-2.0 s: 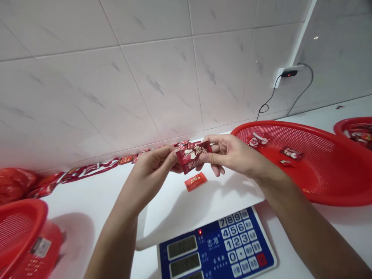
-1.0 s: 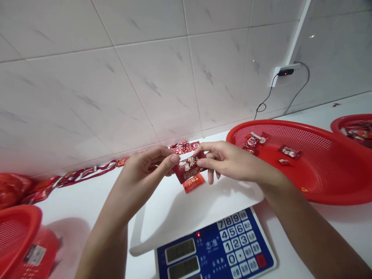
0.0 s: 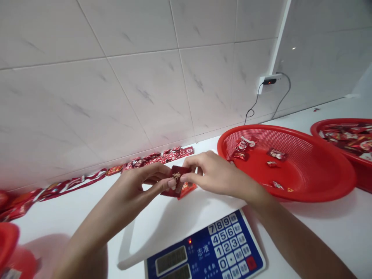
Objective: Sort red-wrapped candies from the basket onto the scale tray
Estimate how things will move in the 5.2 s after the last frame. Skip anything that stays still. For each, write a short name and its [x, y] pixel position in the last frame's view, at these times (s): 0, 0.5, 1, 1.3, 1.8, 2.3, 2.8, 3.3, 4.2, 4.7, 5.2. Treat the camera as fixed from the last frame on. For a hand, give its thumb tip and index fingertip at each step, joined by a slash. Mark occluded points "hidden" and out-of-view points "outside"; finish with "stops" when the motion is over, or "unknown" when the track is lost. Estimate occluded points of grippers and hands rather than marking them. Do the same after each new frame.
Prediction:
dark maroon candy packet: [176, 181] [168, 174] [173, 174] stops
red candy packet with gold label: hidden hidden hidden [232, 150] [177, 162] [180, 164] [182, 166] [181, 162] [182, 171] [175, 164] hidden
large red candy packet with white ends: hidden hidden hidden hidden [204, 156] [205, 161] [208, 161] [204, 172] [208, 164] [211, 155] [197, 172]
left hand: [177, 179]/[175, 187] [172, 167]/[171, 177] [162, 173]/[164, 170] [164, 173]/[168, 171] [172, 168]/[174, 178] [179, 170]/[177, 178] [181, 170]/[178, 179] [165, 165]/[173, 173] [175, 171]/[175, 190] [168, 166]/[167, 180] [184, 173]/[180, 176]
right hand: [180, 178]/[184, 184] [235, 141]/[233, 138] [234, 170]/[234, 163] [226, 155]/[230, 147] [178, 154]/[184, 158] [180, 173]/[175, 171] [181, 171]/[178, 173] [181, 161]/[185, 179] [185, 176]/[193, 181] [194, 152]/[192, 151] [191, 179]/[171, 153]

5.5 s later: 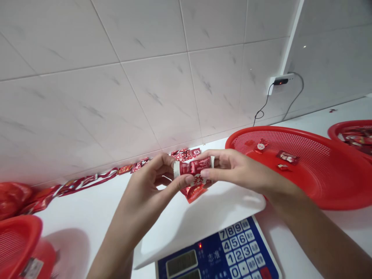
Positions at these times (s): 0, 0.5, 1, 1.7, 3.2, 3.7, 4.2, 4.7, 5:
large red candy packet with white ends: [194, 171] [197, 178] [197, 176] [195, 180] [197, 187] [219, 217] [209, 186] [202, 169] [199, 169]
left hand: [193, 175]/[182, 176] [190, 175]/[177, 176] [188, 169]/[179, 165] [188, 169]/[180, 197] [202, 193]/[198, 200] [198, 193]/[198, 208] [185, 176]/[185, 187] [185, 180]/[183, 193] [177, 177]/[181, 192]
right hand: [196, 182]/[184, 166] [196, 173]/[191, 179] [197, 167]/[185, 163] [196, 178]/[194, 177] [205, 185]/[202, 184] [203, 200]/[192, 177] [196, 168]/[192, 158] [201, 176]/[195, 165] [201, 176]/[193, 163]

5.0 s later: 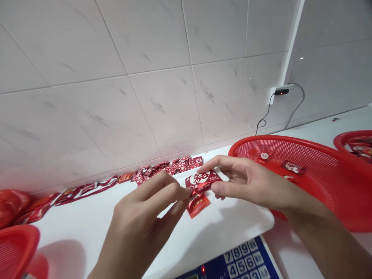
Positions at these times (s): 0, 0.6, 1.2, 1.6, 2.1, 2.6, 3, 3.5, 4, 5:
large red candy packet with white ends: [202, 182] [201, 186] [202, 185] [198, 186] [196, 187] [167, 169] [165, 183] [190, 226] stops
left hand: [180, 191]/[184, 207] [183, 193]/[184, 209] [190, 197]/[183, 205] [195, 182]/[187, 181] [192, 183]/[174, 184] [169, 174]/[161, 161] [171, 183]/[166, 178] [182, 188]/[178, 185] [184, 185]/[183, 185] [191, 183]/[181, 190]
right hand: [205, 191]/[196, 175] [205, 189]/[192, 175] [207, 196]/[194, 175] [207, 204]/[193, 175] [209, 207]/[191, 171] [226, 162]/[219, 150] [276, 199]/[257, 175] [298, 209]/[281, 198] unknown

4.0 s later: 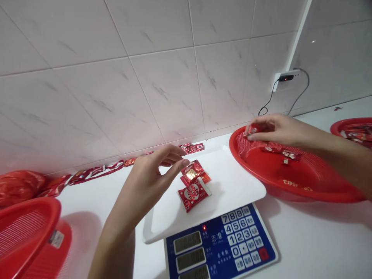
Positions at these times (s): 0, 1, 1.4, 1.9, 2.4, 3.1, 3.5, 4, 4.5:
small red candy with pale label: hidden [195, 156] [195, 170] [188, 157] [178, 191] stops
small red candy with flower print: hidden hidden [224, 176] [220, 157] [216, 141] [214, 142] [207, 149] [198, 166] [201, 165]
left hand: [189, 160]/[187, 161] [195, 157]/[186, 163] [186, 162]/[190, 170] [180, 157]/[185, 162] [183, 160]/[186, 163] [184, 160]/[187, 163] [186, 160]/[188, 161] [198, 166]/[200, 170] [199, 164]/[196, 167]

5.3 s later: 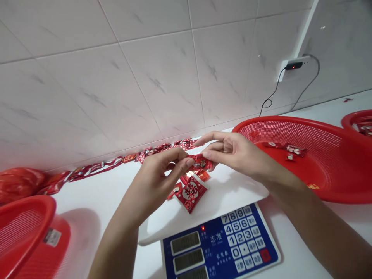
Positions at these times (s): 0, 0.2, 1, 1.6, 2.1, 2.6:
small red candy with pale label: [174, 191] [174, 191] [174, 191] [174, 191] [174, 191] [181, 186]
small red candy with flower print: [200, 163] [198, 159] [193, 156] [212, 182] [212, 182] [216, 181]
left hand: [193, 159]/[186, 176] [191, 159]/[185, 176] [190, 159]/[187, 165] [190, 157]/[189, 157] [192, 159]/[191, 160] [206, 198]/[196, 145]
right hand: [199, 159]/[194, 150] [196, 170]/[206, 168] [193, 161]/[202, 160] [204, 146]/[204, 148] [204, 146]/[204, 149] [217, 181]/[217, 173]

